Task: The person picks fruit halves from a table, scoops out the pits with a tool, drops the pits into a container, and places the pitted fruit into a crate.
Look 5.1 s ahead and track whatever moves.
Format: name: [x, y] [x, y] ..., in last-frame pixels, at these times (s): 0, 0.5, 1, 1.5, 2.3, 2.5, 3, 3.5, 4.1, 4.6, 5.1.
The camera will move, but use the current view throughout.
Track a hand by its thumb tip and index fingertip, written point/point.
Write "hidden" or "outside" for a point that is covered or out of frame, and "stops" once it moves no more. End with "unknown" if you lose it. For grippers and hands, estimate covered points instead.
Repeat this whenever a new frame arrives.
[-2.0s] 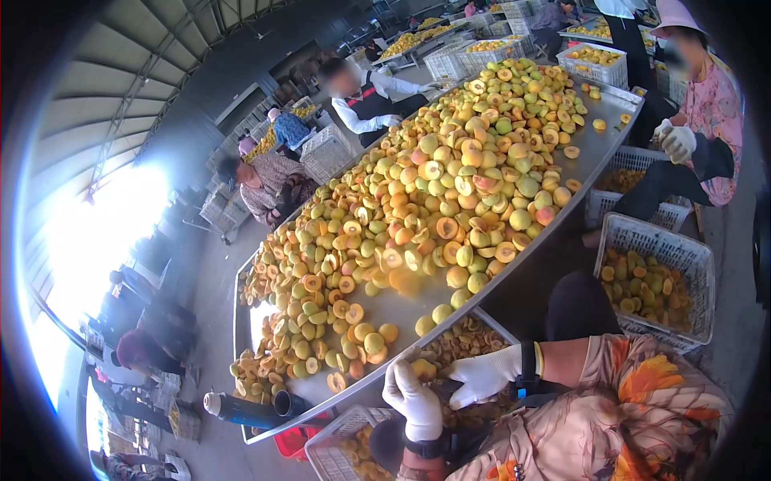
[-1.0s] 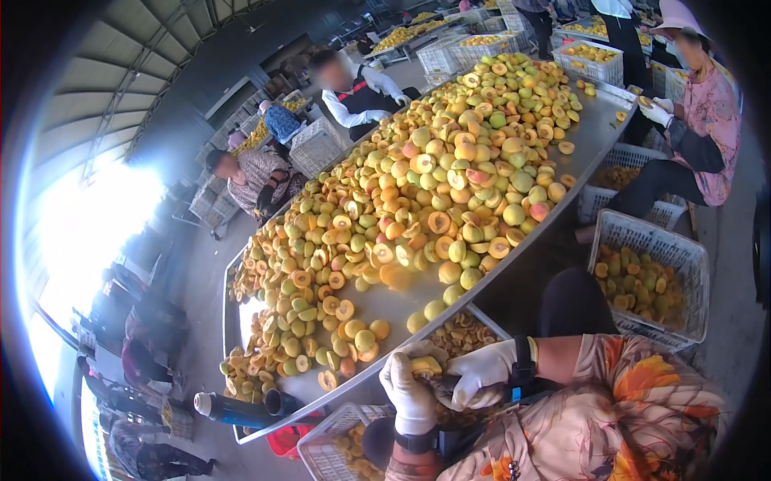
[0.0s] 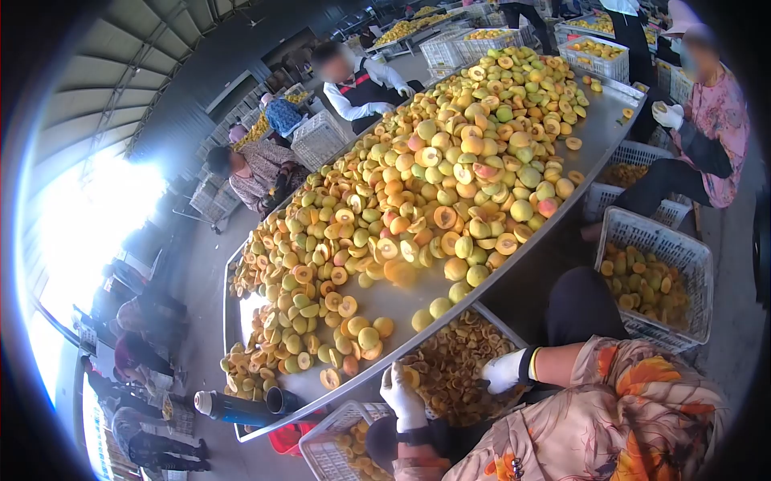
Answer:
metal pitting tool: [481, 382] [482, 385] [480, 388] [480, 381] [475, 380] [467, 375] [413, 344] [415, 341] [420, 339] stops
yellow peach half: [408, 376] [340, 418] hidden hidden hidden hidden hidden hidden hidden hidden hidden
yellow peach half: hidden hidden hidden hidden [375, 305] [369, 322] [380, 326] [389, 326] [397, 328] [399, 328] [405, 327]
left hand: [392, 364]/[402, 366] [320, 411]/[329, 406] [332, 417]/[311, 409] [401, 281]/[384, 278] [368, 304]/[377, 299] [355, 320]/[368, 309] [358, 323]/[374, 309] [371, 320]/[382, 312] [380, 319]/[388, 316] [383, 320]/[392, 314] [393, 319]/[399, 310]
right hand: [493, 389]/[495, 385] [494, 391]/[491, 386] [496, 391]/[492, 386] [494, 387]/[490, 381] [489, 386]/[486, 379] [474, 384]/[472, 374] [420, 357]/[421, 344] [414, 350]/[415, 339] [431, 339]/[433, 334] [424, 357]/[416, 355] [430, 363]/[431, 358]

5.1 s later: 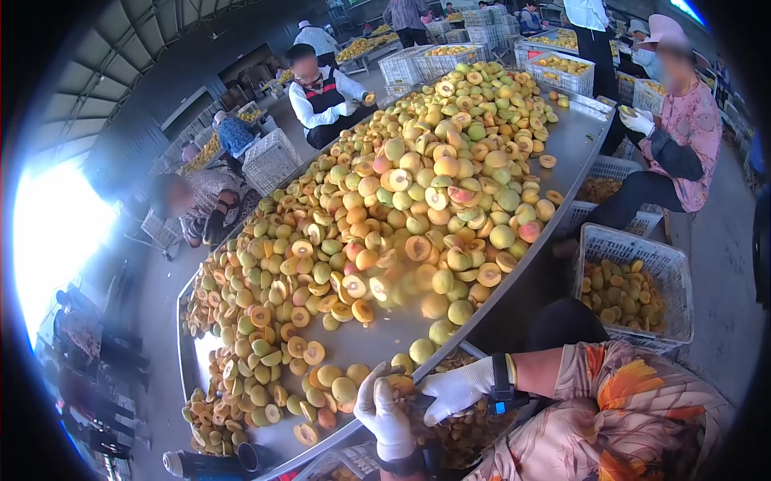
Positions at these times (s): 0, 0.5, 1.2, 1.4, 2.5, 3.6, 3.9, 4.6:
metal pitting tool: [418, 398] [436, 402] [460, 409] [462, 413] [425, 415] [444, 428] [460, 431] [461, 440]
yellow peach half: [396, 387] [414, 386] [312, 439] hidden hidden hidden hidden hidden
orange peach half: hidden hidden hidden hidden [391, 408] [433, 421] [441, 414] [347, 479]
left hand: [382, 381]/[384, 366] [385, 378]/[406, 364] [320, 436]/[303, 430] [349, 346]/[330, 336] [373, 405]/[374, 384] [401, 419]/[416, 405] [413, 409]/[425, 398] [334, 471]/[334, 461]
right hand: [430, 423]/[427, 414] [458, 426]/[465, 419] [480, 410]/[473, 405] [475, 413]/[469, 409] [440, 429]/[438, 405] [460, 452]/[442, 442] [481, 457]/[466, 454] [489, 445]/[484, 440]

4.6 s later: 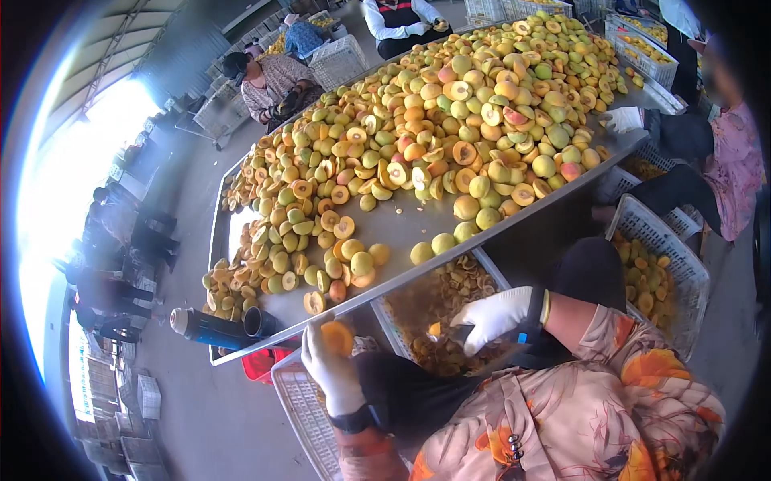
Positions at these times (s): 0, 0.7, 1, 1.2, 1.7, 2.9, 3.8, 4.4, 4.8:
metal pitting tool: [453, 332] [458, 317] [432, 303] [410, 321] [434, 348] [446, 321] [430, 348] [429, 355] [445, 343]
red-blushed peach half: [337, 291] [336, 281] [347, 287] [377, 307] [411, 341] [422, 340] [405, 344] [416, 336] [337, 351]
left hand: [327, 325]/[330, 318] [344, 289]/[329, 279] [339, 287]/[343, 277] [361, 307]/[370, 285] [380, 334]/[395, 312] [402, 318]/[412, 317] [376, 331]/[393, 318] [390, 321]/[409, 310] [326, 335]/[336, 333]
right hand: [476, 346]/[474, 341] [470, 326]/[466, 318] [442, 322]/[442, 305] [425, 341]/[423, 321] [440, 366]/[436, 344] [461, 325]/[459, 312] [436, 365]/[430, 346] [438, 377]/[434, 374] [468, 362]/[469, 356]

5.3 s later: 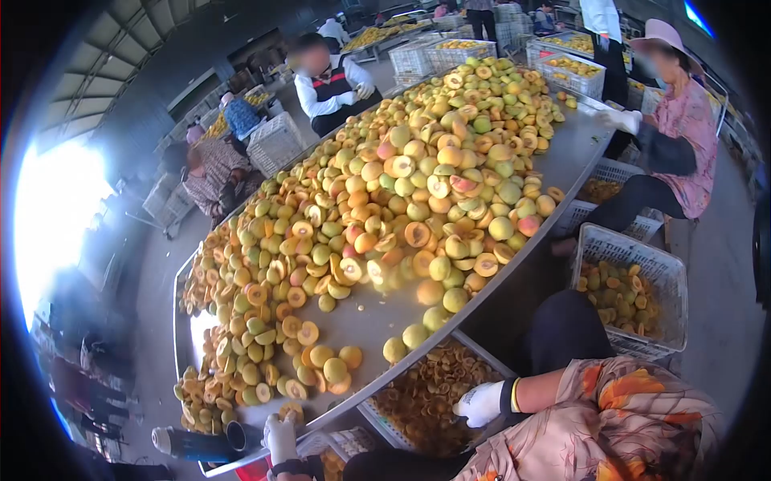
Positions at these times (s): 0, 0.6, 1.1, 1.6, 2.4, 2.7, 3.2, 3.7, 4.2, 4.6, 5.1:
metal pitting tool: [460, 416] [447, 413] [434, 434] [441, 431] [421, 420] [417, 412] [421, 415] [419, 418] [427, 423] [444, 438] [456, 468]
yellow peach half: [290, 414] [297, 417] [408, 420] [422, 425] [411, 410] [406, 403] [405, 406] [401, 409] [407, 411] [426, 416] [403, 438]
left hand: [292, 415]/[280, 418] [300, 417]/[296, 404] [378, 429]/[389, 398] [400, 430]/[403, 405] [377, 407]/[391, 390] [369, 397]/[385, 381] [367, 406]/[381, 385] [371, 401]/[389, 387] [386, 407]/[401, 396] [405, 416]/[422, 401] [374, 438]/[378, 418]
right hand: [473, 421]/[467, 416] [461, 421]/[455, 409] [449, 443]/[452, 422] [444, 443]/[443, 426] [435, 437]/[422, 426] [431, 430]/[415, 423] [433, 431]/[422, 426] [439, 434]/[430, 428] [445, 443]/[452, 437] [472, 462]/[481, 452] [499, 480]/[496, 474]

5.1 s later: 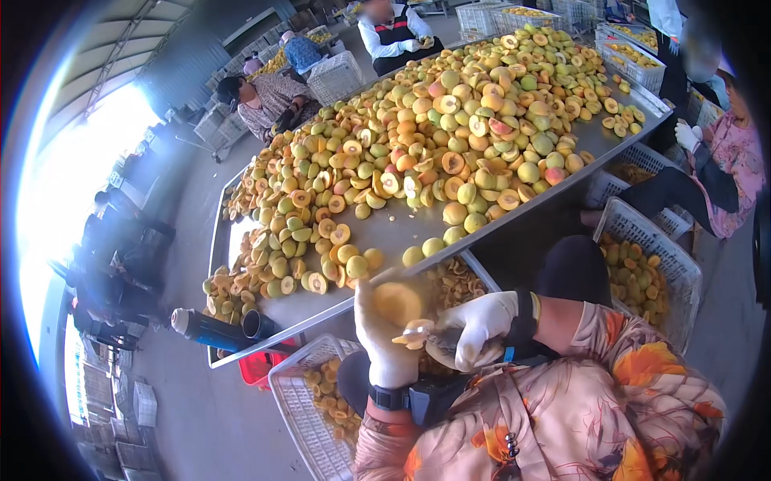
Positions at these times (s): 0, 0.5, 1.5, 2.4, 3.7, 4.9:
metal pitting tool: [431, 339] [441, 326] [418, 318] [425, 321] [440, 262] [419, 321]
yellow-green peach half: [358, 267] [358, 267] [392, 297] [409, 304] hidden hidden
orange peach half: [373, 259] [373, 259] [373, 259] [373, 259] [374, 244] [397, 303]
left hand: [370, 291]/[379, 279] [326, 309]/[312, 298] [368, 286]/[381, 273] [390, 290]/[409, 286] [380, 249]/[372, 234] [367, 300]/[384, 276]
right hand: [466, 366]/[466, 362] [458, 330]/[457, 325] [425, 332]/[424, 308] [445, 352]/[450, 349] [444, 279]/[447, 271] [421, 332]/[412, 309]

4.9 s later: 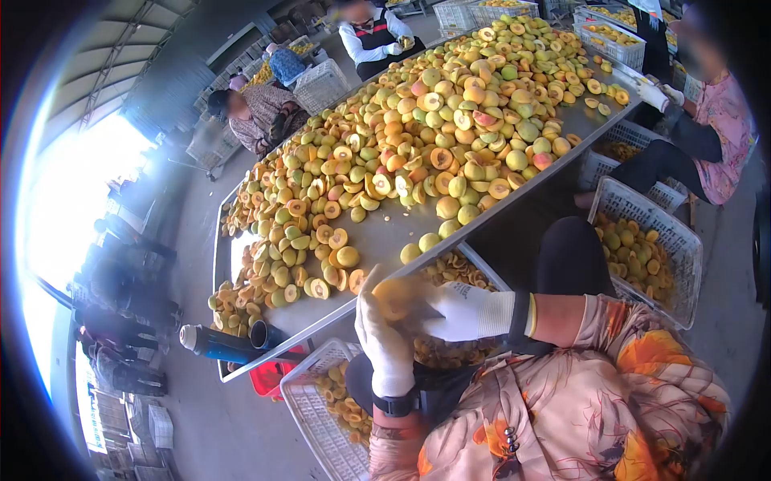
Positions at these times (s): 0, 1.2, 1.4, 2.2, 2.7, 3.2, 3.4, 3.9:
metal pitting tool: [418, 313] [419, 323] [420, 322] [416, 310] [427, 296] [427, 312] [444, 317] [444, 313]
orange peach half: [395, 296] [392, 299] [389, 298] [397, 283] [410, 276] [365, 305] hidden hidden
left hand: [365, 295]/[380, 271] [371, 305]/[379, 287] [370, 303]/[375, 285] [370, 281]/[387, 270] [380, 267]/[408, 265] [332, 303]/[355, 289] [320, 338]/[311, 337] [376, 273]/[353, 266]
right hand: [421, 323]/[411, 301] [419, 331]/[406, 306] [416, 332]/[404, 308] [425, 333]/[410, 320] [436, 328]/[448, 326] [445, 336]/[443, 335] [458, 332]/[458, 320] [455, 322]/[449, 315]

